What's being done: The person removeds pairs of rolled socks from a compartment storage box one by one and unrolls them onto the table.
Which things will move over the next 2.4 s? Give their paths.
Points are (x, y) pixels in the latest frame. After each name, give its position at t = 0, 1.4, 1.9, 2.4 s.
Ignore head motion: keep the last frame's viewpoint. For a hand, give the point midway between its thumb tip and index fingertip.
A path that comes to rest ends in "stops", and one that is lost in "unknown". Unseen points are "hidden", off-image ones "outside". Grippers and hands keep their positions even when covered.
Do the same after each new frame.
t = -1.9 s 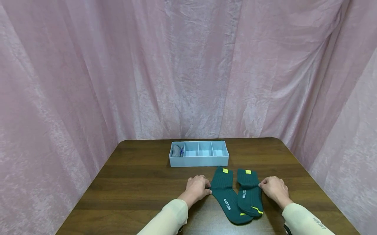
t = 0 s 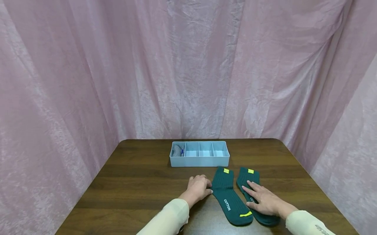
left hand: (210, 189) (205, 180) (197, 169) (186, 151)
right hand: (242, 194) (234, 174) (227, 155) (222, 149)

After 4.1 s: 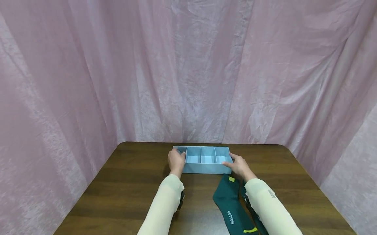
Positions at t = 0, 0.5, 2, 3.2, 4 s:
left hand: (180, 150) (181, 156) (180, 158) (180, 159) (177, 143)

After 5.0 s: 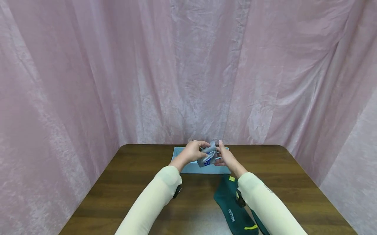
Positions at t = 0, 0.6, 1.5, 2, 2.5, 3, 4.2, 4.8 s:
gray sock with blue stripe: (208, 155) (207, 159) (198, 173) (196, 185) (192, 198) (191, 205) stops
left hand: (207, 151) (205, 153) (196, 167) (195, 178) (187, 195) (182, 201) (181, 206) (183, 211)
right hand: (214, 145) (210, 152) (201, 165) (196, 181) (192, 194) (191, 200) (193, 195) (194, 193)

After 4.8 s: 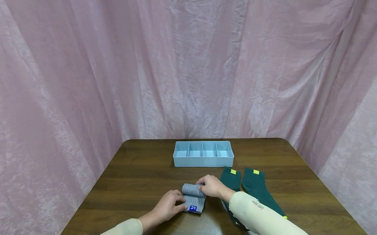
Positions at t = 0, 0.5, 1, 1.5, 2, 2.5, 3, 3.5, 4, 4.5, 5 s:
left hand: (185, 204) (185, 204) (185, 204) (185, 204) (185, 204) (184, 206) (184, 207) (183, 209) (182, 213) stops
right hand: (195, 187) (192, 188) (194, 182) (194, 179) (194, 181) (198, 175) (196, 177) (196, 174) (199, 173) (196, 175) (197, 178)

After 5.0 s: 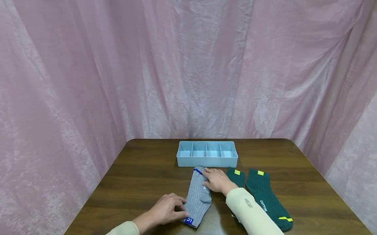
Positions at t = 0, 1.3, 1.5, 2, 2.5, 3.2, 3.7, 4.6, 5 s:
gray sock with blue stripe: (199, 196) (184, 195) (185, 194) (184, 194) (185, 194) (187, 197) (190, 198) (195, 198) (197, 197)
left hand: (185, 214) (167, 195) (168, 200) (166, 195) (165, 189) (170, 186) (176, 188) (187, 185) (191, 189)
right hand: (200, 178) (200, 185) (199, 189) (200, 193) (201, 200) (199, 201) (203, 210) (200, 213) (201, 215)

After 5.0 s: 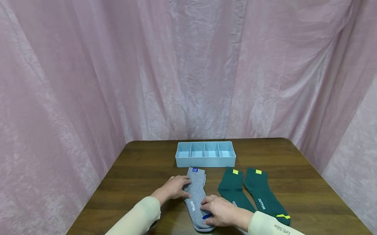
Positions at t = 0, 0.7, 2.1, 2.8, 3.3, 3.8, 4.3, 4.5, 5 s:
gray sock with blue stripe: (196, 196) (200, 196) (201, 196) (201, 196) (200, 196) (194, 194) (182, 193) stops
gray sock with blue stripe: hidden hidden hidden hidden hidden (208, 202) (202, 198) stops
left hand: (190, 189) (195, 187) (187, 186) (188, 187) (187, 185) (180, 185) (168, 186) (164, 184) (177, 189)
right hand: (200, 214) (199, 216) (211, 183) stops

